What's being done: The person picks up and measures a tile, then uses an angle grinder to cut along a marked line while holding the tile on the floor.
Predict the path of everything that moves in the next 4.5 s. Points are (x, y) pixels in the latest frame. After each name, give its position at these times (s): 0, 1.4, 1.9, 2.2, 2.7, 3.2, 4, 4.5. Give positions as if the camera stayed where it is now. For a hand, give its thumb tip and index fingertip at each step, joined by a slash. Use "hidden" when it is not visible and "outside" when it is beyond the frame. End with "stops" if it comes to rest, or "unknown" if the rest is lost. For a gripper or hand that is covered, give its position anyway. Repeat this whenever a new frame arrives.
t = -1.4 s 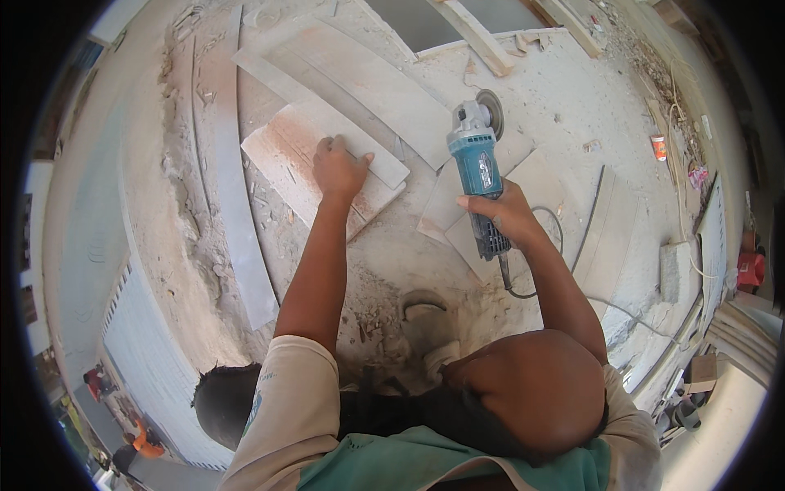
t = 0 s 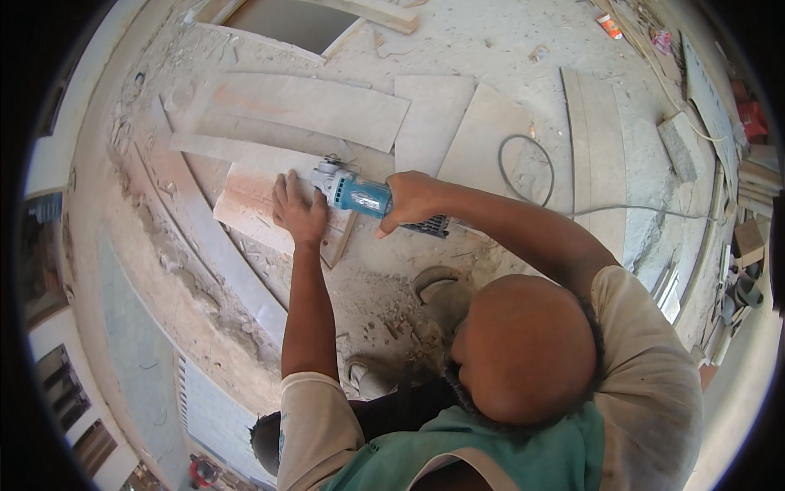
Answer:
teal angle grinder: (362, 196) (407, 168) (428, 136) (419, 128) (422, 125) (422, 126) (469, 120) (460, 123)
short narrow beige tile strip: hidden (261, 155) (244, 160) (244, 172) (253, 189) (253, 189) (236, 177) (233, 178)
right hand: (386, 237)/(399, 206) (415, 212)/(431, 194) (420, 170)/(434, 166) (405, 155)/(416, 155) (403, 146)/(414, 149) (405, 152)/(420, 153) (462, 154)/(494, 136) (457, 161)/(485, 136)

